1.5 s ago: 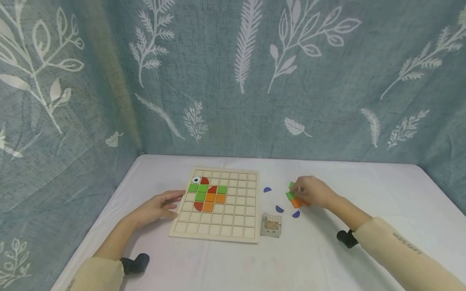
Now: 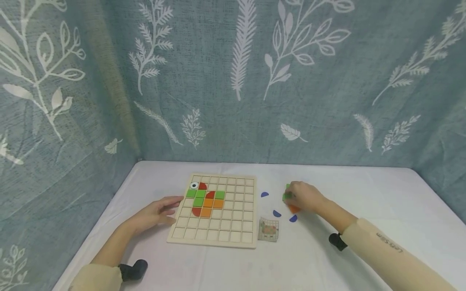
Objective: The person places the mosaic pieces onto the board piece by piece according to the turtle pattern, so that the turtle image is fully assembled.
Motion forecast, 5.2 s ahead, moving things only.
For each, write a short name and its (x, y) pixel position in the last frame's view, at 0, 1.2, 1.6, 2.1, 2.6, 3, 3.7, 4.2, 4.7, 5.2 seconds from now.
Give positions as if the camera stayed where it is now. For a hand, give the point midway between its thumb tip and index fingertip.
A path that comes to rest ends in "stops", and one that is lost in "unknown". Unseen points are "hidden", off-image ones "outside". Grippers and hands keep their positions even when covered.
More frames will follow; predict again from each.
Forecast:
green square tile: (287, 196) (240, 199) (223, 205) (215, 211) stops
right hand: (275, 197) (229, 199) (213, 206) (205, 212) (205, 212) (206, 213) (208, 208) (224, 214) (245, 211) (265, 205)

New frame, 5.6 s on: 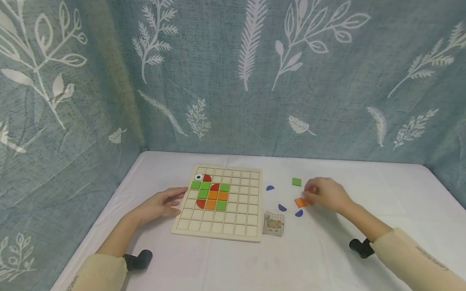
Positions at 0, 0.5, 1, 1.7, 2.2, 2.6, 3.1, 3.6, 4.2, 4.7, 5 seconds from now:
orange square tile: (315, 193) (315, 193) (314, 192) (315, 192) (316, 191) (316, 191) (315, 191) (313, 190) (283, 180) (252, 182) (238, 183)
right hand: (293, 192) (304, 191) (302, 193) (302, 192) (303, 192) (302, 192) (301, 192) (300, 190) (270, 182) (239, 184) (226, 186)

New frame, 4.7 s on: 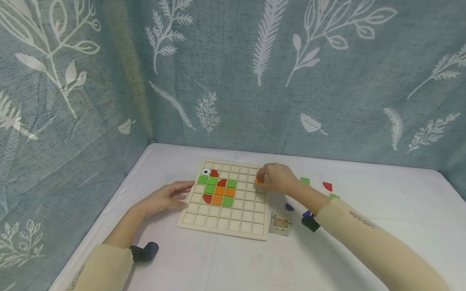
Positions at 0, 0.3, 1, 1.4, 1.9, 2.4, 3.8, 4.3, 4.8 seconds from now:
orange square tile: (260, 179) (246, 180) (240, 184) stops
right hand: (247, 181) (234, 182) (231, 184) (230, 185) (231, 184) (248, 184) (302, 194) (306, 199) (305, 198)

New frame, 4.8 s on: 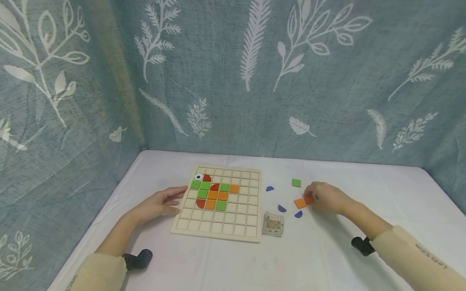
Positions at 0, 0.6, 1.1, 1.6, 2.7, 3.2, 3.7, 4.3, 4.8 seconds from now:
orange square tile: (309, 199) (285, 190) (252, 198) (235, 205) (231, 206) stops
right hand: (296, 198) (274, 192) (241, 198) (224, 204) (220, 206) (223, 205) (241, 214) (268, 212) (300, 199)

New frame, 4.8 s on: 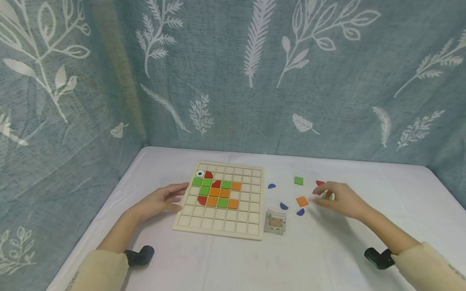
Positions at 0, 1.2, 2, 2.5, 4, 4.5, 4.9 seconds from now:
green square tile: (328, 196) (329, 195) (326, 189) (308, 188) (239, 194) stops
right hand: (302, 197) (315, 196) (312, 190) (295, 188) (228, 193) stops

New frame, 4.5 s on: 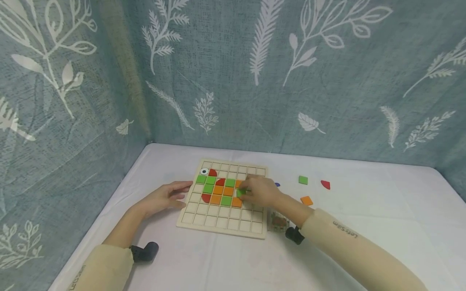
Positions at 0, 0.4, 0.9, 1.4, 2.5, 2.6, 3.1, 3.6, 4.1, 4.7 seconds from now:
right hand: (230, 193) (230, 193) (227, 191) (230, 191) (266, 188) (271, 187) (306, 184) (313, 184) (313, 184) (316, 179)

